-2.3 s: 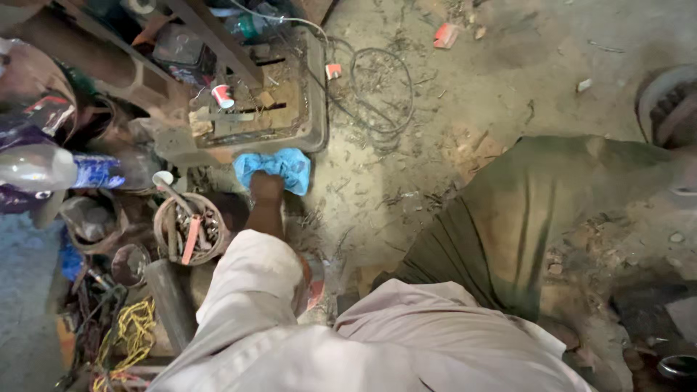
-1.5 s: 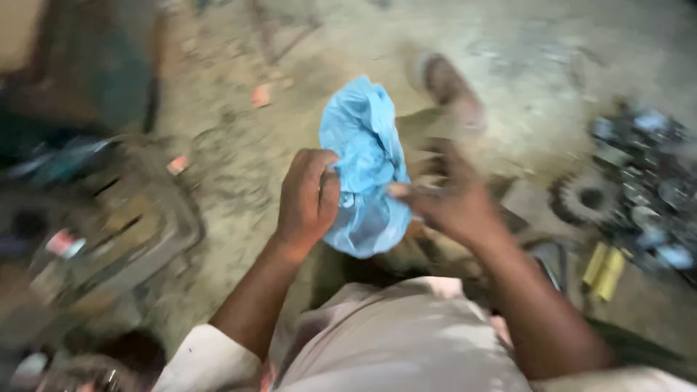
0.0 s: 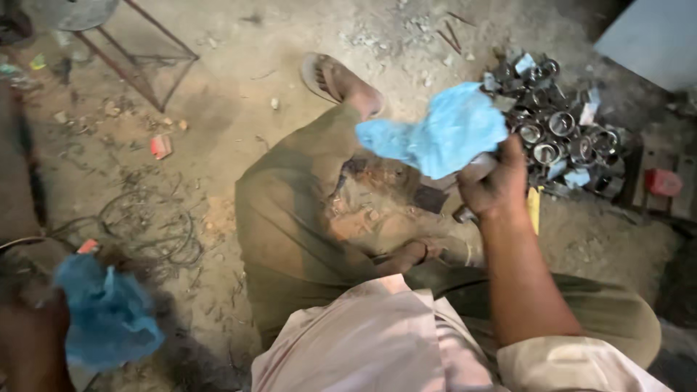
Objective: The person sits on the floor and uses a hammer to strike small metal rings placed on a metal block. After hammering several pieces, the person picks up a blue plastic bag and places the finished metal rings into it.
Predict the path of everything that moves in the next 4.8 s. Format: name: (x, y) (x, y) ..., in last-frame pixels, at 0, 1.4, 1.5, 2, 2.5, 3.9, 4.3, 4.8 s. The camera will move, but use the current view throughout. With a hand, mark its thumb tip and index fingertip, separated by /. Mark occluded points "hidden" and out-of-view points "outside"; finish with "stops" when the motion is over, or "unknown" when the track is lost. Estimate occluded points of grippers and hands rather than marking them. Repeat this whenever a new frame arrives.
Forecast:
light blue plastic bag: (446, 131) (406, 184) (407, 191) (426, 164) (418, 199) (511, 82) (497, 99) (459, 70)
crumpled blue plastic bag: (106, 313) (183, 297) (183, 297) (183, 297) (183, 297) hidden hidden hidden
left hand: (64, 276)/(33, 283) (374, 170)/(384, 170) (381, 189)/(359, 153) (381, 205)/(386, 212) (333, 172)/(329, 149) (383, 141)/(437, 79) (449, 120)/(474, 64) (402, 76)/(412, 28)
right hand: (502, 129)/(483, 120) (437, 166)/(451, 139) (461, 158)/(469, 145) (504, 139)/(521, 103) (477, 247)/(463, 233) (603, 119)/outside (558, 121)/(493, 40) (515, 99)/(490, 78)

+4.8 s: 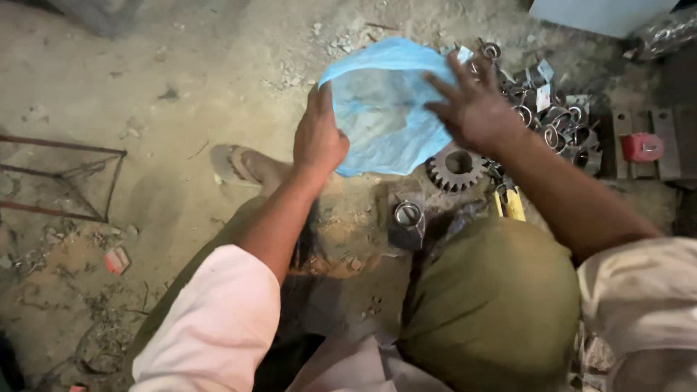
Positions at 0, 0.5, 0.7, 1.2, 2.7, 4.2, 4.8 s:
light blue plastic bag: (387, 107) (364, 106) (373, 108) (372, 103) (370, 113) stops
small metal ring: (407, 215) (407, 215) (414, 161) (415, 63) (415, 63) (415, 63) hidden
small metal ring: hidden hidden hidden (485, 101) (379, 101) stops
small metal ring: hidden hidden hidden hidden hidden (369, 130) (367, 151)
left hand: (332, 128)/(325, 81) (345, 144)/(330, 97) (349, 148)/(335, 97) (348, 147)/(334, 100) (338, 149)/(317, 109) (345, 153)/(330, 107) (345, 156)/(327, 109)
right hand: (451, 120)/(421, 105) (409, 223)/(399, 186) (411, 185)/(401, 154) (463, 107)/(484, 96) (489, 135)/(496, 115) (391, 134)/(396, 107) (532, 131)/(540, 129)

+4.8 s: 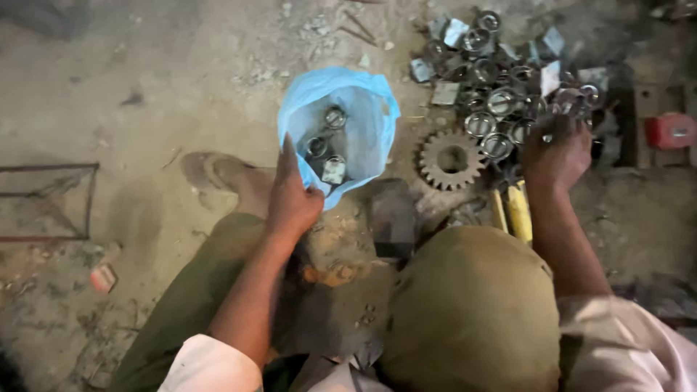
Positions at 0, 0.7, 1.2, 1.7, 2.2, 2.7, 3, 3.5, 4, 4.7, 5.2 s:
light blue plastic bag: (338, 133) (336, 136) (343, 137) (340, 141) (334, 144) (341, 143) (339, 145) (332, 148) (325, 144) (329, 152) (327, 146)
small metal ring: hidden hidden hidden hidden hidden hidden hidden (523, 116) (373, 140) hidden hidden
left hand: (310, 188)/(282, 136) (315, 185)/(287, 134) (310, 189)/(283, 141) (314, 196)/(294, 147) (310, 196)/(280, 145) (312, 195)/(282, 145) (314, 194)/(284, 142) (306, 197)/(272, 146) stops
right hand: (536, 129)/(546, 126) (464, 117)/(488, 98) (544, 75)/(564, 53) (357, 152)/(360, 119) (533, 141)/(546, 125) (477, 125)/(482, 122) (411, 127)/(412, 112) (516, 116)/(520, 119) (387, 135)/(398, 126) (502, 123)/(510, 119) (357, 142)/(366, 126)

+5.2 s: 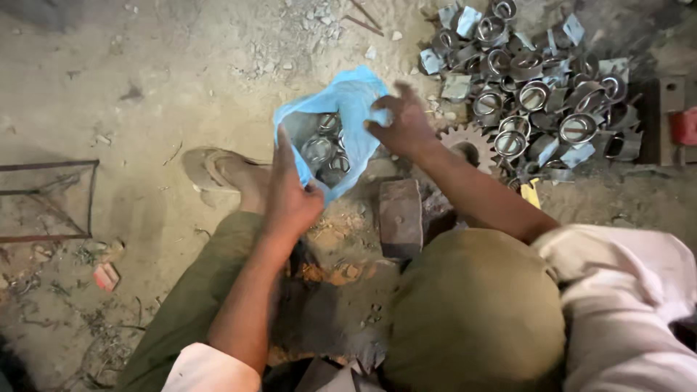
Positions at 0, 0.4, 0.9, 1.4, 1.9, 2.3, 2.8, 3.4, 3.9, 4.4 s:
small metal ring: hidden hidden hidden hidden hidden hidden (437, 145) (390, 134) hidden hidden
left hand: (311, 184)/(277, 129) (312, 187)/(270, 131) (311, 188)/(273, 137) (321, 189)/(281, 134) (321, 192)/(278, 136) (316, 189)/(281, 137) (325, 191)/(288, 137) (328, 192)/(290, 140) (326, 191)/(292, 135) (322, 195)/(290, 139)
right hand: (362, 129)/(372, 111) (376, 98)/(371, 81) (426, 122)/(426, 106) (514, 137)/(520, 131) (394, 134)/(394, 120) (513, 130)/(523, 130) (455, 136)/(462, 129) (403, 129)/(405, 130) (418, 130)/(410, 117) (497, 105)/(496, 107)

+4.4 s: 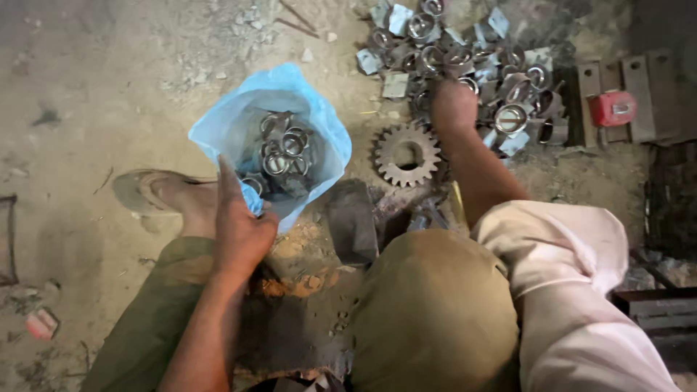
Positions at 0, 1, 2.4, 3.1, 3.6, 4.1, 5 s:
light blue plastic bag: (274, 145) (263, 145) (248, 156) (255, 148) (267, 145) (248, 144) (254, 218)
left hand: (265, 208)/(221, 153) (262, 208)/(207, 153) (252, 219)/(204, 168) (262, 215)/(210, 168) (264, 221)/(220, 168) (259, 213)/(209, 167) (264, 257)/(205, 219)
right hand: (441, 91)/(441, 93) (411, 78)/(415, 72) (397, 88)/(395, 80) (432, 103)/(427, 97) (400, 82)/(399, 66) (456, 65)/(458, 64) (319, 332)/(310, 266)

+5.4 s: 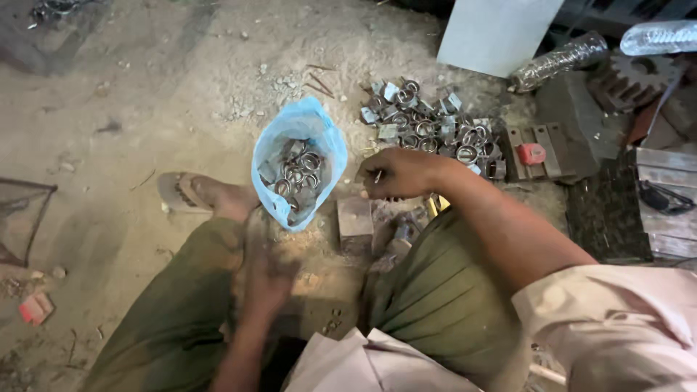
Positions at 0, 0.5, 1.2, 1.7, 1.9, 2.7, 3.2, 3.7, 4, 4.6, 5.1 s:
left hand: (297, 267)/(273, 241) (346, 299)/(341, 267) (354, 302)/(350, 272) stops
right hand: (369, 196)/(365, 181) (384, 196)/(377, 180) (375, 204)/(362, 188) (373, 206)/(362, 190) (372, 205)/(362, 189) (376, 201)/(364, 187) stops

